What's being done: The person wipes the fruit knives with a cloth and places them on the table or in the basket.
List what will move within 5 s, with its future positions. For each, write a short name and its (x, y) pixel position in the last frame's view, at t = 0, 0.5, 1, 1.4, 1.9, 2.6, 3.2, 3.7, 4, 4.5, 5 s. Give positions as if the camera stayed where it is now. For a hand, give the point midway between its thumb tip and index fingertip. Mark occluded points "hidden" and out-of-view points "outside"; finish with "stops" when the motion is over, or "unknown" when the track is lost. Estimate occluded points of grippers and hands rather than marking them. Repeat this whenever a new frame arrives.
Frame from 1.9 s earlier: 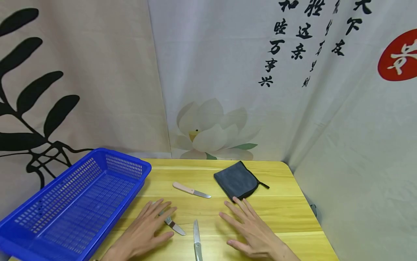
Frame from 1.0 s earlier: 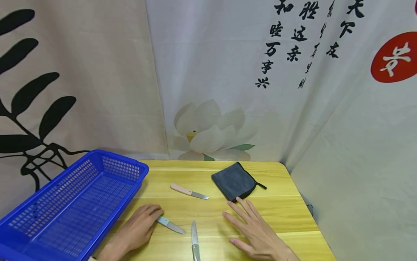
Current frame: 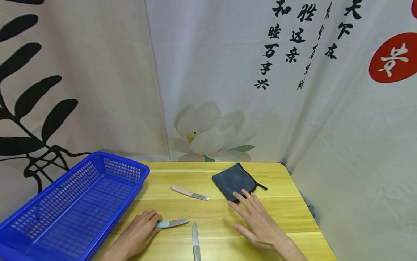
fruit knife with light blue handle: (167, 225) (169, 220) (173, 218) (174, 218) (174, 217) (173, 215) (177, 210) (183, 206) (186, 204) (184, 217) (187, 216)
dark gray cloth: (235, 182) (235, 182) (235, 182) (235, 182) (233, 183) (233, 187) (234, 194) (237, 195) (229, 196) (215, 202) (217, 199)
left hand: (158, 226) (160, 222) (164, 222) (166, 223) (167, 222) (168, 219) (174, 214) (180, 209) (183, 209) (190, 211) (190, 212)
right hand: (227, 213) (229, 197) (226, 186) (220, 182) (220, 182) (218, 185) (224, 189) (229, 191) (223, 193) (202, 205) (203, 203)

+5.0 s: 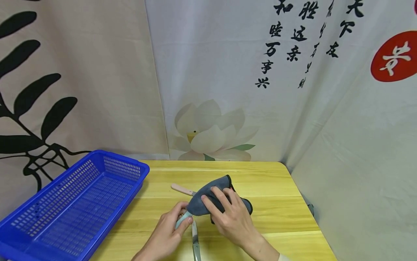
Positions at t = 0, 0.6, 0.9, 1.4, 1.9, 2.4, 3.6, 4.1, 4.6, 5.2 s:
dark gray cloth: (217, 199) (227, 190) (230, 188) (229, 191) (215, 203) (217, 200) (233, 187) (215, 203) (215, 201) (223, 194)
right hand: (203, 202) (215, 192) (218, 189) (218, 192) (202, 207) (203, 204) (221, 187) (203, 208) (202, 206) (211, 197)

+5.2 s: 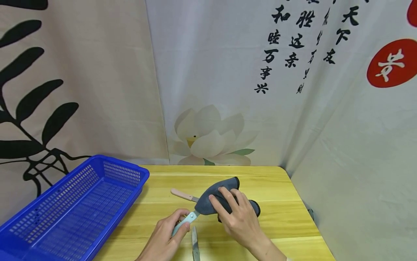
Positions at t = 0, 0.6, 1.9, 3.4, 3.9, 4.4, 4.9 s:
fruit knife with light blue handle: (192, 216) (192, 218) (188, 219) (186, 220) (183, 215) (185, 212) (185, 211)
dark gray cloth: (223, 199) (234, 192) (219, 204) (242, 190) (237, 197) (215, 209) (214, 210)
left hand: (189, 218) (187, 221) (187, 219) (181, 221) (177, 218) stops
right hand: (211, 202) (221, 192) (206, 209) (228, 189) (224, 196) (202, 212) (199, 213)

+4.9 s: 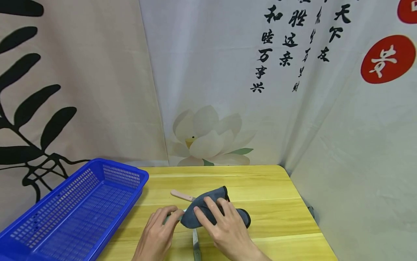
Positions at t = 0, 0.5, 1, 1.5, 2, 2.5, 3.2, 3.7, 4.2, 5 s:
dark gray cloth: (212, 210) (219, 205) (234, 200) (216, 209) (214, 210) (221, 205) (231, 201) (219, 206) (213, 210) (222, 204)
right hand: (197, 213) (204, 209) (220, 201) (202, 212) (199, 213) (206, 207) (217, 202) (205, 210) (199, 213) (209, 206)

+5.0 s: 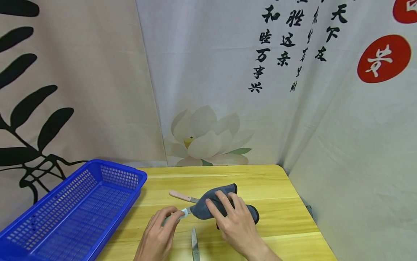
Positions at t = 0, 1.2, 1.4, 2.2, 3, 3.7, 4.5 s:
dark gray cloth: (221, 204) (212, 209) (213, 210) (220, 204) (232, 200) (212, 208) (220, 204)
right hand: (208, 206) (198, 213) (198, 213) (206, 208) (218, 202) (198, 211) (205, 207)

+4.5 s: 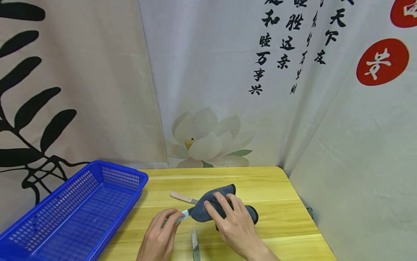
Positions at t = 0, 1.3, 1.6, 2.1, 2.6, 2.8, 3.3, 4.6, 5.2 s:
fruit knife with light blue handle: (186, 214) (182, 211) (180, 211) (181, 212) (183, 212) (182, 212) (178, 212) (109, 182) (95, 183)
dark gray cloth: (220, 205) (214, 205) (207, 208) (212, 207) (220, 204) (224, 202) (230, 202) (239, 209) (242, 212)
left hand: (178, 218) (175, 216) (174, 216) (174, 218) (174, 218) (174, 217) (171, 217) (101, 188) (88, 187)
right hand: (206, 208) (201, 208) (193, 211) (199, 210) (206, 208) (208, 206) (217, 204) (225, 207) (229, 209)

